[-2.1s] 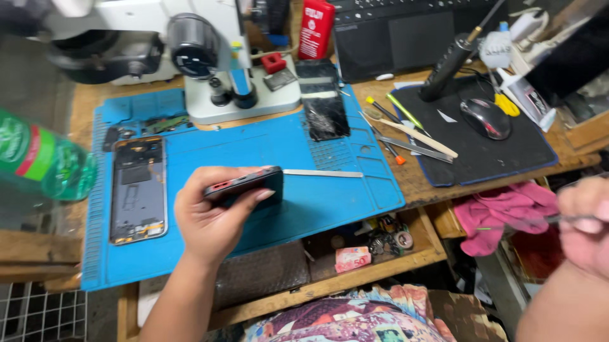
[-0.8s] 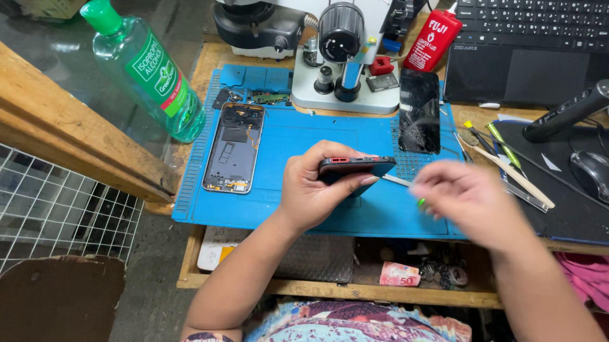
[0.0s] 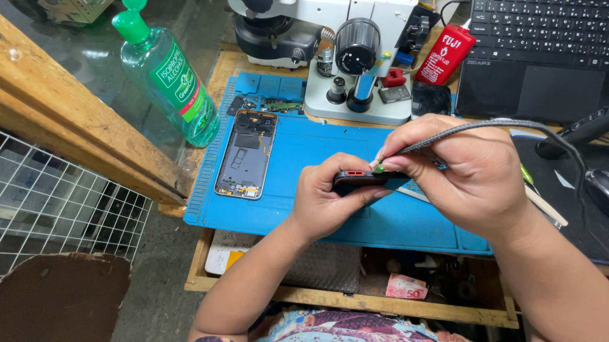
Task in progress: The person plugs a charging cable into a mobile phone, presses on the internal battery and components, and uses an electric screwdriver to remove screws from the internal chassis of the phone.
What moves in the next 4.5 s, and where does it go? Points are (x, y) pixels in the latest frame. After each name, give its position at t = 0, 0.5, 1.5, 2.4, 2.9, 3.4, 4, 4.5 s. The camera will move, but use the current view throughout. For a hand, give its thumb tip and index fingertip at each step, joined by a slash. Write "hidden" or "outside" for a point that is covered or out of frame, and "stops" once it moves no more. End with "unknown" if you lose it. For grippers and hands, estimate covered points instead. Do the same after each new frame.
black smartphone with exposed battery and boards: (368, 183) (366, 183) (366, 200) (370, 212) (367, 209) (378, 214) (386, 205) (383, 199)
gray braided charging cable with green-lit plug: (495, 123) (493, 151) (529, 283) hidden hidden (513, 312) (502, 205) (504, 205)
left hand: (383, 194)/(370, 174) (382, 192)/(371, 173) (398, 228)/(400, 220) (399, 250)/(397, 251) (393, 249)/(391, 263) (404, 245)/(410, 234) (399, 209)/(394, 195) (398, 205)/(390, 188)
right hand: (393, 157)/(392, 150) (390, 165)/(385, 159) (422, 255)/(431, 241) (442, 307)/(446, 293) (438, 308)/(439, 302) (434, 270)/(453, 260) (412, 196)/(414, 181) (408, 194)/(410, 176)

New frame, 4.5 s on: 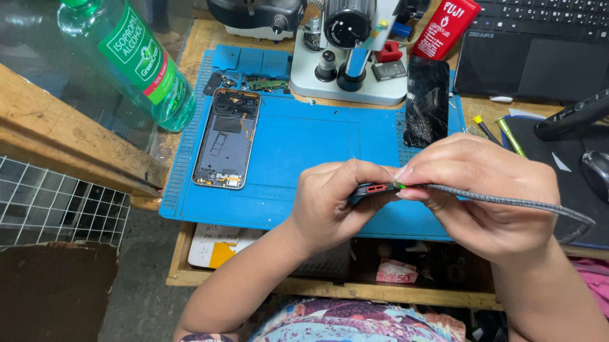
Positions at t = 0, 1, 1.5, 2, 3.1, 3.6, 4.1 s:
black smartphone with exposed battery and boards: (378, 191) (381, 219) (383, 232) (370, 272) (352, 267) (356, 270) (368, 284)
gray braided charging cable with green-lit plug: (519, 202) (573, 314) (518, 325) (484, 252) (466, 298) (474, 325) (474, 319)
left hand: (394, 196)/(386, 179) (398, 259)/(393, 249) (395, 273)/(391, 269) (384, 321)/(378, 316) (363, 291)/(350, 283) (368, 295)/(358, 286) (369, 292)/(361, 282)
right hand: (407, 188)/(410, 168) (486, 300)/(495, 271) (460, 319)/(469, 291) (460, 339)/(447, 328) (410, 317)/(407, 292) (409, 328)/(413, 300) (409, 313)/(413, 291)

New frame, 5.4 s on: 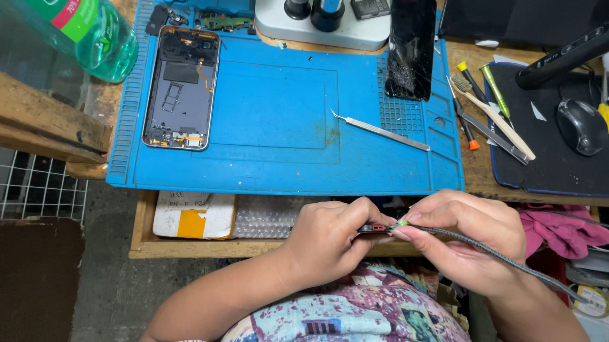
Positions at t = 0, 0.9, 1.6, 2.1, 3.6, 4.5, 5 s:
black smartphone with exposed battery and boards: (383, 229) (418, 144) (343, 140) (349, 146) (362, 140) (358, 147) (356, 148)
gray braided charging cable with green-lit plug: (500, 256) (604, 131) (518, 198) (546, 196) (585, 200) (550, 178) (549, 186)
left hand: (374, 237)/(379, 223) (432, 166)/(411, 133) (398, 151)/(409, 136) (404, 153)/(409, 148) (329, 148)/(333, 129) (330, 155)/(332, 139) (330, 157)/(332, 141)
right hand: (403, 229)/(418, 222) (452, 175)/(464, 130) (453, 254)/(473, 239) (414, 175)/(431, 149) (415, 165)/(421, 145) (401, 160)/(425, 123) (403, 138)/(407, 137)

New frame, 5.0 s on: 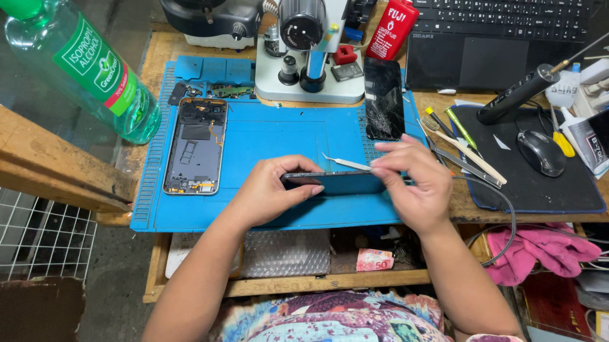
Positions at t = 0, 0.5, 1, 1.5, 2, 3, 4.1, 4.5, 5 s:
black smartphone with exposed battery and boards: (341, 181) (341, 179) (339, 177) (331, 176) stops
gray braided charging cable with green-lit plug: (502, 198) (501, 206) (502, 189) (490, 186) (492, 187) (491, 188) (496, 191) (498, 189) (506, 195)
left hand: (319, 191)/(320, 177) (317, 189)/(319, 174) (316, 186)/(315, 173) (312, 182)/(308, 170) (313, 184)/(309, 171) (310, 182)/(311, 163) stops
right hand: (376, 169)/(380, 168) (450, 174)/(477, 162) (396, 189)/(401, 186) (385, 186)/(399, 170) (379, 187)/(401, 158) (387, 188)/(417, 154) (387, 191)/(420, 158) (390, 188)/(421, 156) (396, 189)/(427, 157)

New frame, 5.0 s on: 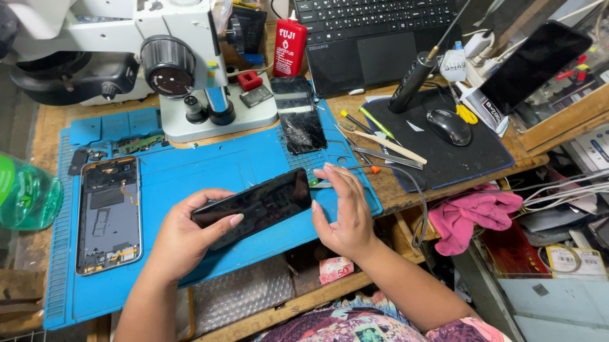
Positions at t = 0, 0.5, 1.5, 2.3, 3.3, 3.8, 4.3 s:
gray braided charging cable with green-lit plug: (412, 179) (413, 180) (401, 178) (399, 178) stops

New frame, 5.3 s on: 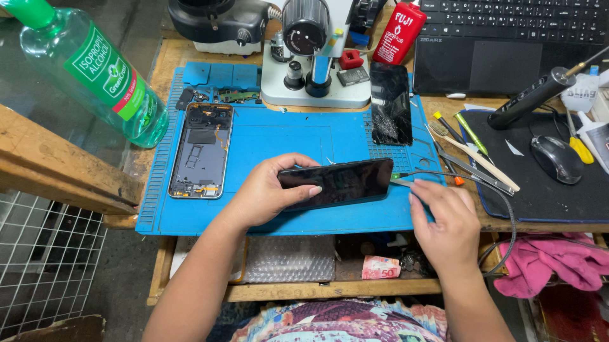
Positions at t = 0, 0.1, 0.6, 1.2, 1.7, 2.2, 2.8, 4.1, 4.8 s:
curved silver tweezers: (394, 181) (395, 181) (391, 183) (391, 184) (387, 177) (394, 178) (407, 167) (413, 170) (413, 170)
left hand: (316, 192)/(317, 174) (317, 192)/(318, 174) (316, 191)/(317, 172) (316, 190)/(315, 171) (314, 191)/(315, 172) (315, 191)/(316, 172) (314, 191)/(316, 172) (317, 193)/(324, 175) (316, 180)/(316, 163)
right hand: (410, 198)/(412, 188) (406, 196)/(411, 183) (403, 194)/(408, 184) (406, 199)/(415, 194) (398, 195)/(405, 187) (402, 193)/(414, 191) (437, 191)/(444, 192) (372, 184)/(377, 162) (378, 170)/(378, 157)

